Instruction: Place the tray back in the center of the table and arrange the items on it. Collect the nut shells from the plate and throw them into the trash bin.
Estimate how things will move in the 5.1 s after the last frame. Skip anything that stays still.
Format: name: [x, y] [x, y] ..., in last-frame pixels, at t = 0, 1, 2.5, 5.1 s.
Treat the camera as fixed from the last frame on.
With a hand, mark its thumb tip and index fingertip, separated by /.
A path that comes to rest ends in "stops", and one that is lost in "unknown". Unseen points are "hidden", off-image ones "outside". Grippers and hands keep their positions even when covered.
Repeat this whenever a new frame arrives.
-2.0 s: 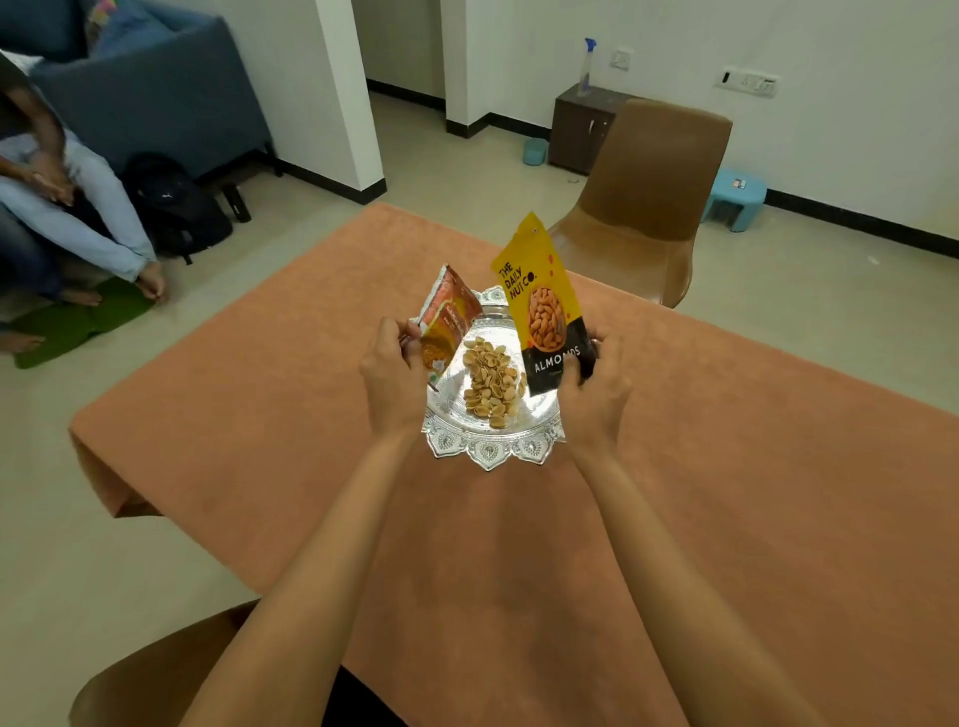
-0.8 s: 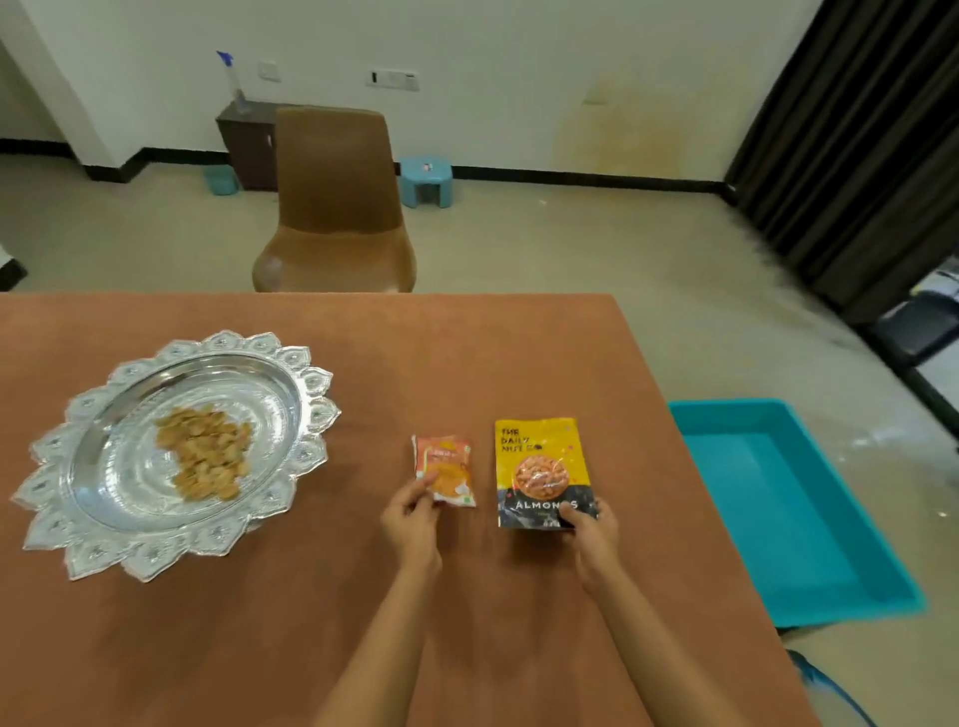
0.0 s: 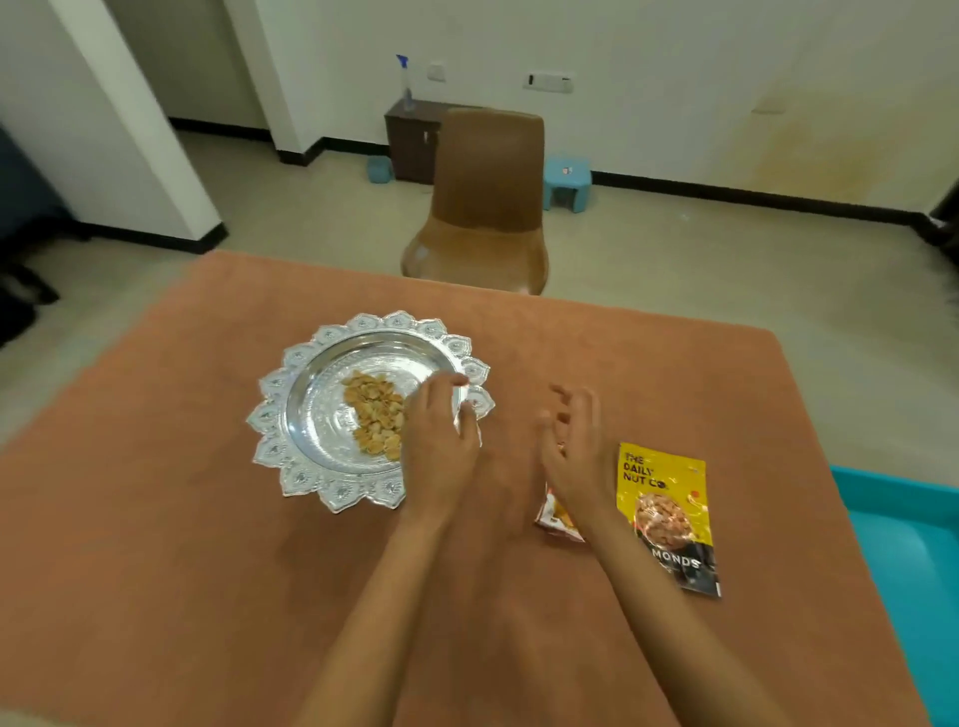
handful of nut shells: [376, 414] [347, 396] [284, 426] outside
left hand: [447, 405]/[448, 383] [302, 407]/[314, 391] [259, 405]/[274, 387] outside
right hand: [527, 410]/[536, 385] [340, 414]/[351, 404] [322, 429]/[334, 418] outside

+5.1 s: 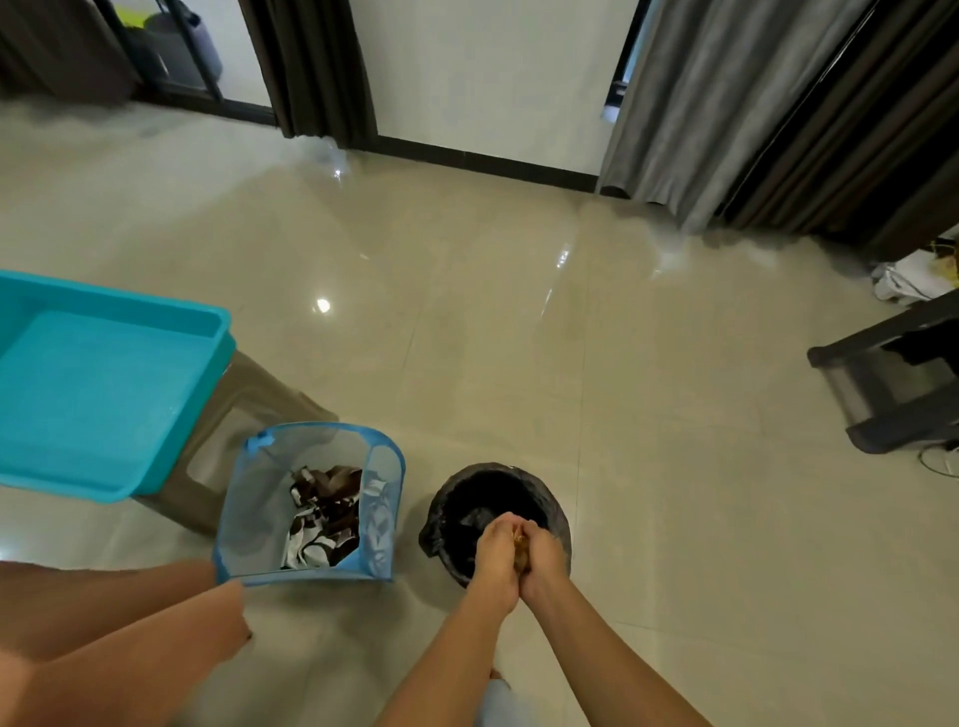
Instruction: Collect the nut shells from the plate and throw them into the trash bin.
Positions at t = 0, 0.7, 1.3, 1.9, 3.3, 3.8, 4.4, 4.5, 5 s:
handful of nut shells: [520, 550] [500, 523] [471, 572] hidden hidden hidden hidden hidden hidden
left hand: [516, 521]/[529, 521] [469, 492]/[485, 517] [369, 492]/[411, 494] outside unknown
right hand: [520, 535]/[509, 537] [533, 506]/[533, 506] [481, 495]/[480, 491] outside unknown

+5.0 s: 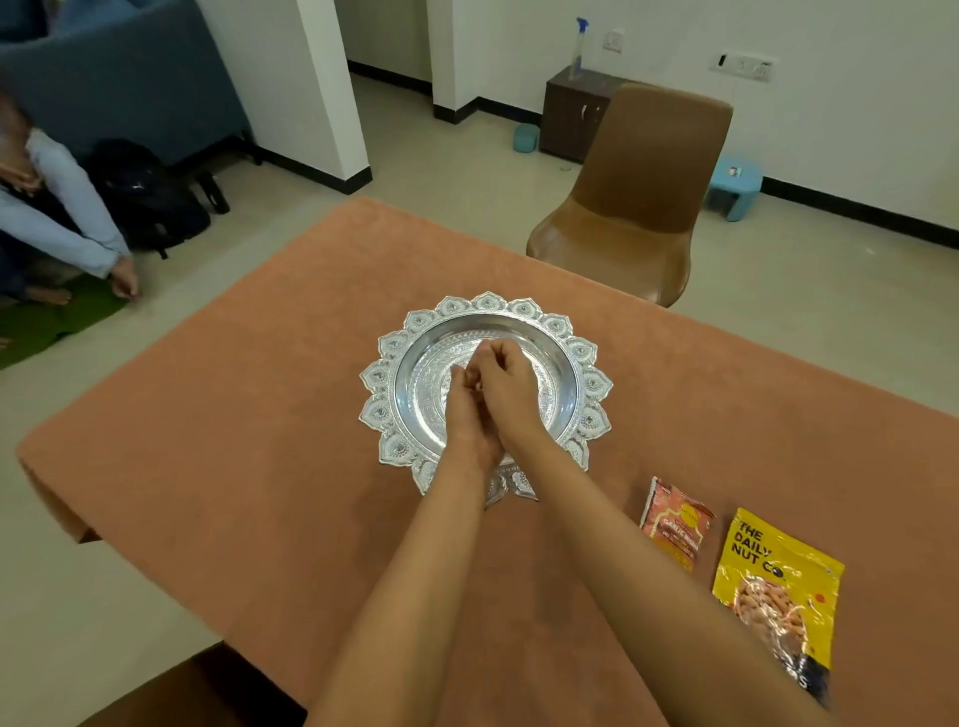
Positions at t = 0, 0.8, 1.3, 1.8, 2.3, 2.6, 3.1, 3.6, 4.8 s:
handful of nut shells: [476, 408] [461, 407] [433, 395] [406, 396] [408, 397] [418, 395] [451, 405] [397, 406] [418, 405]
left hand: [459, 367]/[498, 357] [453, 372]/[469, 374] [411, 367]/[428, 358] [383, 368]/[406, 356] [387, 367]/[412, 358] [400, 367]/[424, 359] [445, 384]/[450, 386] [388, 374]/[400, 372] [412, 379]/[419, 380]
right hand: [479, 354]/[475, 367] [438, 353]/[448, 360] [495, 359]/[503, 346] [459, 378]/[461, 350] [492, 430]/[474, 432] [502, 414]/[508, 418] [454, 386]/[430, 387] [483, 438]/[494, 412] [486, 368]/[477, 363]

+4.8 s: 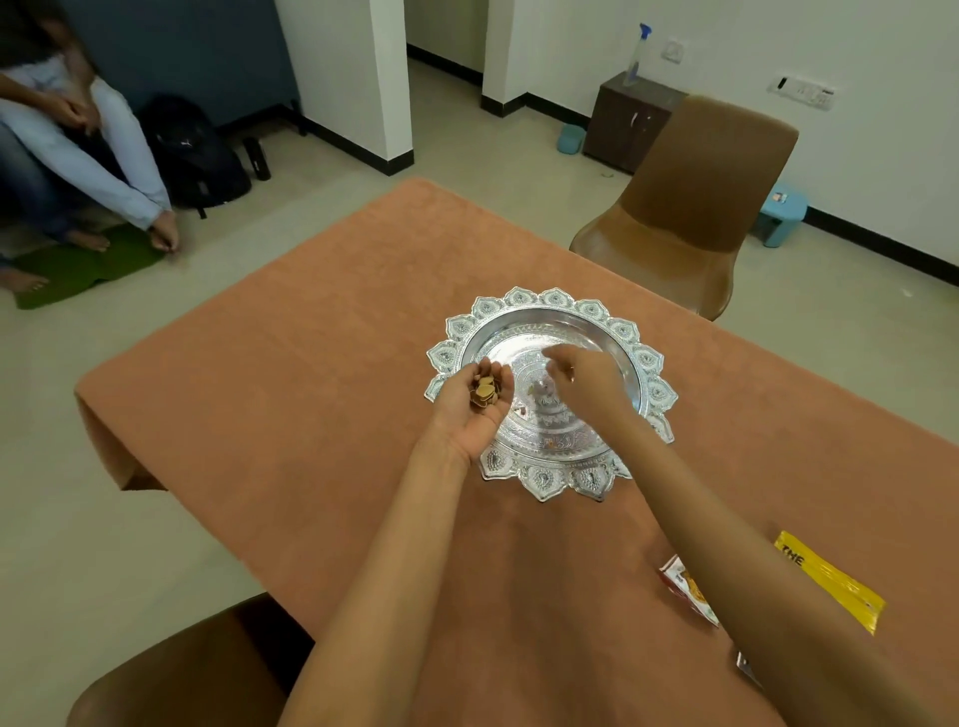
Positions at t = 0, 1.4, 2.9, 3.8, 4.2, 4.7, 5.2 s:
handful of nut shells: [484, 390] [473, 394] [618, 467] outside outside outside outside
left hand: [483, 363]/[493, 365] [482, 369]/[487, 370] [675, 480]/[689, 497] unknown
right hand: [555, 362]/[544, 356] [530, 413]/[512, 400] [746, 552]/[773, 562] unknown

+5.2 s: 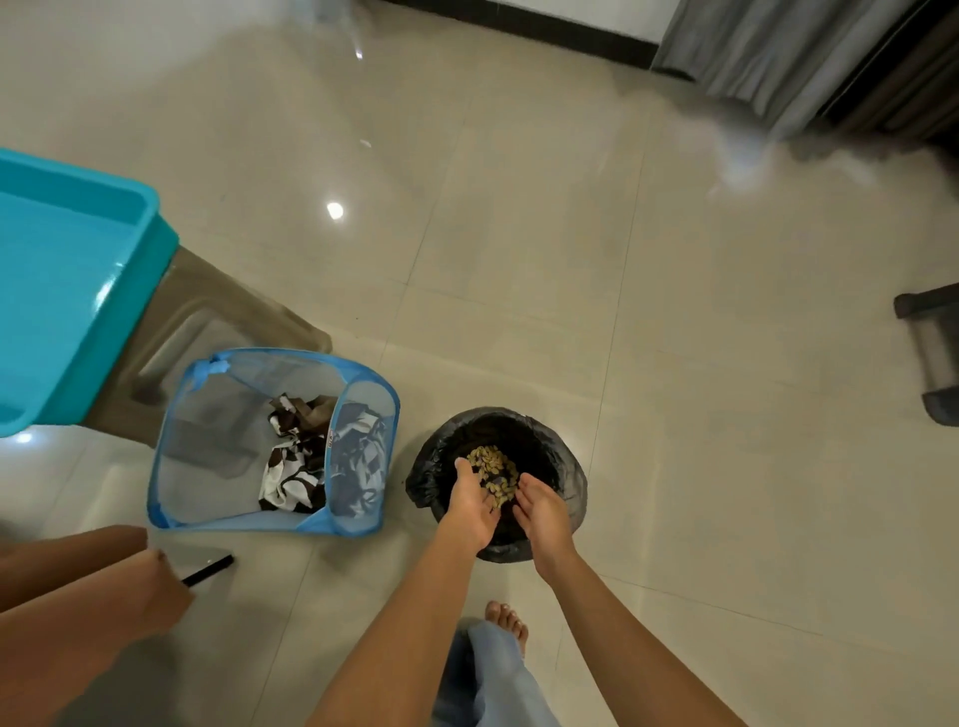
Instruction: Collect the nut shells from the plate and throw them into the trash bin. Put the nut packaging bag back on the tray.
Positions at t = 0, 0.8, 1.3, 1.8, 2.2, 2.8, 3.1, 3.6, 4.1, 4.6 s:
left hand: [467, 459]/[483, 477] outside unknown
right hand: [524, 482]/[521, 474] [173, 604]/[170, 593] unknown

